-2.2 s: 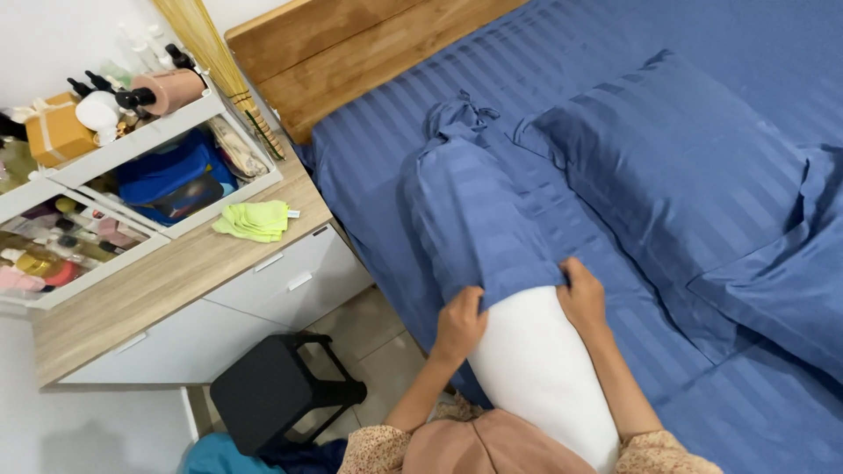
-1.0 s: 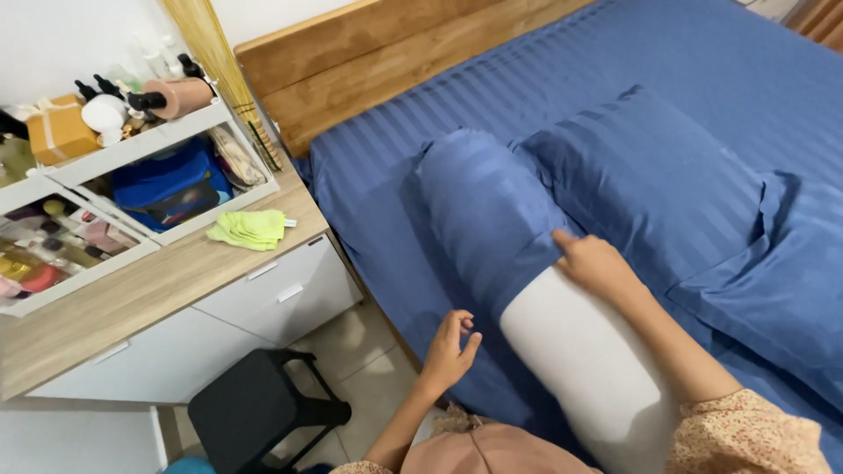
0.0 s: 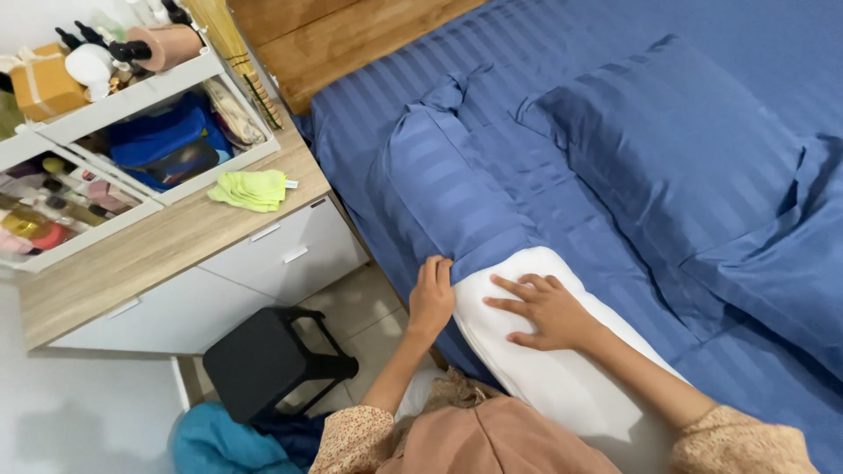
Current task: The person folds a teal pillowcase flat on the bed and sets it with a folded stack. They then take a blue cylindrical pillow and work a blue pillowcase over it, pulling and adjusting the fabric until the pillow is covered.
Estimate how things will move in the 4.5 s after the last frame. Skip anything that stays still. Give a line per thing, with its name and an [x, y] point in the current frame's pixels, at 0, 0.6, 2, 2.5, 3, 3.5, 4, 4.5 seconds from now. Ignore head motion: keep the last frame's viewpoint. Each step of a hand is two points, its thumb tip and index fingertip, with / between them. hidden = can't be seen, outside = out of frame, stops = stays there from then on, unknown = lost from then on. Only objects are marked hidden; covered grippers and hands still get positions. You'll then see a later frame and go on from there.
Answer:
white cylindrical bolster pillow: [543, 329] [533, 347] [522, 326] [545, 338] [533, 347] [638, 339] [724, 339] [716, 346]
blue striped bolster pillowcase: [448, 191] [431, 219] [475, 192] [474, 220] [476, 226] [525, 216] [564, 243] [564, 248]
left hand: [449, 281]/[450, 262] [428, 326]/[422, 307] [464, 296]/[453, 279] [495, 337]/[493, 331] [451, 345]/[444, 318] [408, 278]/[410, 276] [460, 175]/[458, 171] [438, 118]/[442, 112]
right hand: [510, 339]/[484, 299] [471, 335]/[466, 304] [539, 278]/[539, 262] [578, 270]/[577, 255] [565, 280]/[566, 260] [645, 281]/[636, 256] [664, 358]/[669, 344] [648, 354]/[652, 350]

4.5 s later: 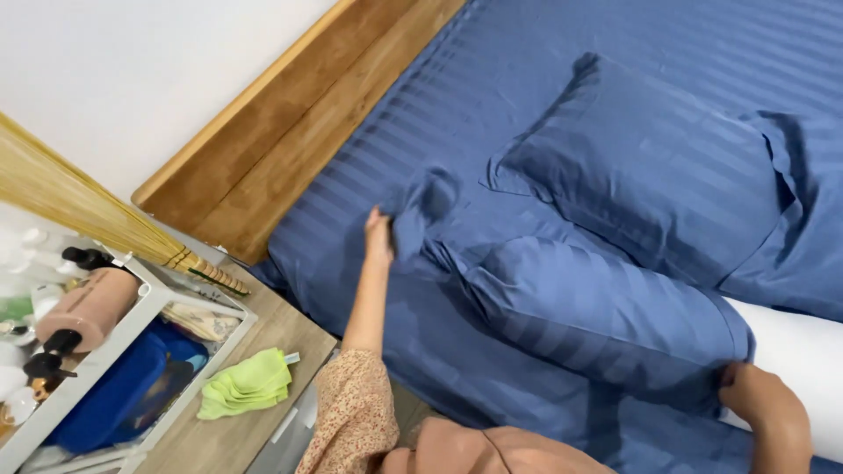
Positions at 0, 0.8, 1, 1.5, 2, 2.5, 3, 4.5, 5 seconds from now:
white cylindrical bolster pillow: [788, 355] [736, 314] [743, 278] [693, 344] [701, 330] [741, 400] [743, 461] outside [796, 426]
blue striped bolster pillowcase: [593, 313] [564, 291] [575, 240] [522, 259] [501, 241] [540, 272] [553, 290] [563, 320] [577, 291]
left hand: [392, 216]/[392, 207] [385, 207]/[376, 194] [316, 186]/[321, 187] [404, 241]/[404, 238] [554, 331]/[549, 328] [636, 374]/[613, 357] [601, 433]/[597, 429] [678, 410]/[674, 395] [689, 366]/[679, 352]
right hand: [726, 387]/[724, 378] [573, 272]/[600, 283] [622, 260]/[644, 286] [498, 271]/[519, 276] [710, 398]/[755, 367] outside [718, 442]/[694, 391] [744, 432]/[727, 399] [786, 405]/[784, 380]

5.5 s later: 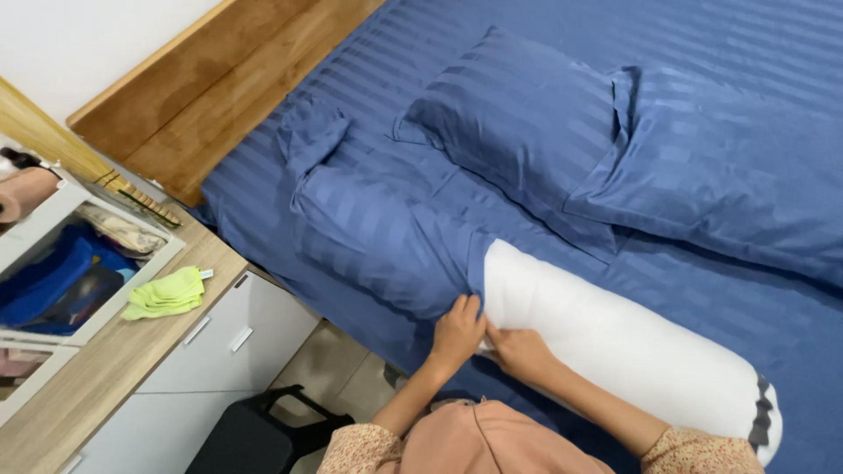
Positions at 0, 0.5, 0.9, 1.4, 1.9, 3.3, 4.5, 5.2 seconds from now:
white cylindrical bolster pillow: [547, 309] [532, 335] [546, 349] [520, 351] [537, 291] [534, 345] [527, 357] [507, 370]
blue striped bolster pillowcase: [382, 234] [370, 234] [369, 254] [364, 273] [395, 195] [417, 210] [403, 208] [384, 244]
left hand: [482, 312]/[474, 301] [454, 280]/[451, 268] [478, 307]/[477, 300] [451, 348]/[449, 336] [466, 298]/[462, 288] [495, 290]/[491, 288] [521, 255]/[521, 254] [481, 304]/[477, 296]
right hand: [495, 348]/[490, 321] [491, 334]/[472, 299] [473, 372]/[463, 342] [493, 306]/[496, 287] [506, 242]/[520, 233] [532, 315]/[558, 293] [495, 343]/[519, 310] [521, 324]/[521, 329]

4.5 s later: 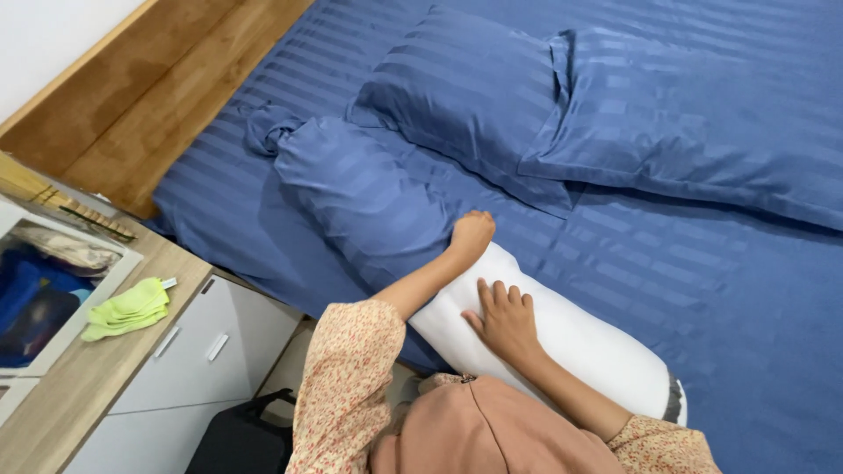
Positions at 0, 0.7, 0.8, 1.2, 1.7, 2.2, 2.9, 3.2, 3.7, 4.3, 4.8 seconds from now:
white cylindrical bolster pillow: [501, 323] [483, 338] [484, 331] [515, 260] [509, 296] [503, 308] [512, 329] [505, 327] [454, 284] [445, 315] [455, 340]
blue striped bolster pillowcase: [362, 198] [344, 234] [343, 235] [351, 186] [356, 214] [342, 232] [346, 247] [352, 251] [333, 211] [345, 205] [358, 229]
left hand: [484, 227]/[484, 226] [448, 278]/[444, 271] [445, 268]/[441, 261] [441, 236]/[431, 224] [432, 288]/[427, 286] [423, 324]/[414, 308] [468, 309]/[463, 301] [454, 330]/[453, 316] [389, 291]/[376, 275] [383, 300]/[377, 283] [388, 357]/[388, 336]
right hand: [466, 313]/[484, 278] [493, 293]/[494, 298] [497, 281]/[498, 289] [498, 264]/[515, 261] [478, 311]/[470, 293] [451, 324]/[437, 312] [476, 310]/[466, 292] [471, 269]/[460, 252] [441, 196]/[434, 194] [439, 269]/[438, 254] [455, 297]/[448, 284]

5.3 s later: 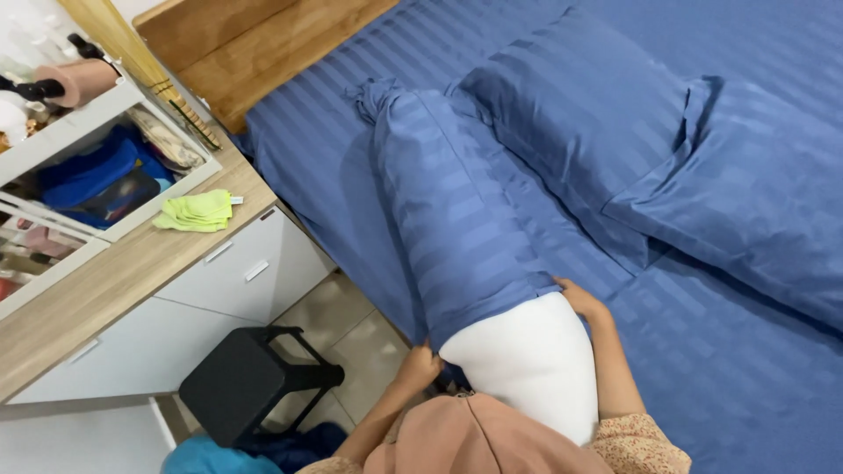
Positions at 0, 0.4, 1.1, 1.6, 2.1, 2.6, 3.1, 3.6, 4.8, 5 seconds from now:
white cylindrical bolster pillow: [514, 342] [522, 311] [524, 291] [517, 291] [512, 312] [517, 320] [533, 335] [527, 330] [562, 262] [565, 259]
blue striped bolster pillowcase: [450, 211] [455, 187] [481, 140] [488, 149] [471, 170] [477, 185] [483, 181] [479, 181] [503, 127] [503, 127]
left hand: [438, 353]/[431, 331] [461, 315]/[446, 284] [482, 249]/[472, 235] [455, 254]/[455, 245] [459, 292]/[454, 280] [463, 317]/[461, 304] [500, 313]/[495, 303] [458, 338]/[453, 336] [475, 251]/[469, 247] [499, 241]/[494, 232]
right hand: [546, 292]/[552, 271] [557, 250]/[558, 231] [496, 238]/[497, 223] [571, 242]/[577, 233] [544, 270]/[546, 261] [558, 281]/[562, 273] [564, 285]/[571, 282] [570, 276]/[579, 266] [497, 329]/[491, 302] [538, 286]/[536, 260]

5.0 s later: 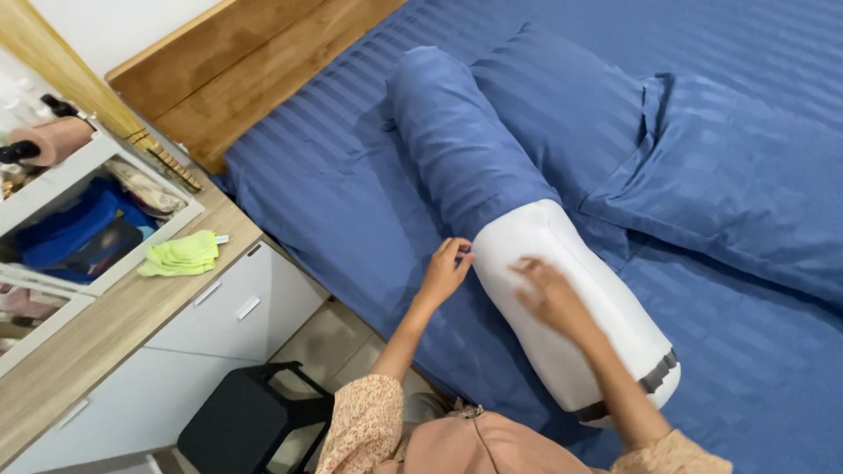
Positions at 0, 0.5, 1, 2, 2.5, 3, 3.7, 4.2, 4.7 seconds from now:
white cylindrical bolster pillow: [537, 263] [530, 282] [500, 292] [505, 322] [481, 319] [498, 334] [527, 320] [514, 316] [494, 270]
blue striped bolster pillowcase: [464, 142] [453, 159] [417, 168] [406, 183] [407, 190] [445, 207] [449, 191] [455, 186] [440, 147]
left hand: [474, 254]/[469, 245] [463, 256]/[462, 246] [444, 277]/[433, 261] [460, 283]/[463, 275] [428, 287]/[425, 271] [428, 331]/[421, 328] [489, 292]/[475, 279] [465, 289]/[465, 280] [427, 253]/[422, 252]
right hand: [516, 292]/[510, 267] [503, 302]/[503, 261] [474, 321]/[459, 286] [473, 323]/[464, 308] [482, 252]/[486, 238] [540, 295]/[549, 295] [549, 259]/[553, 256] [520, 271]/[529, 278] [465, 255]/[468, 237]

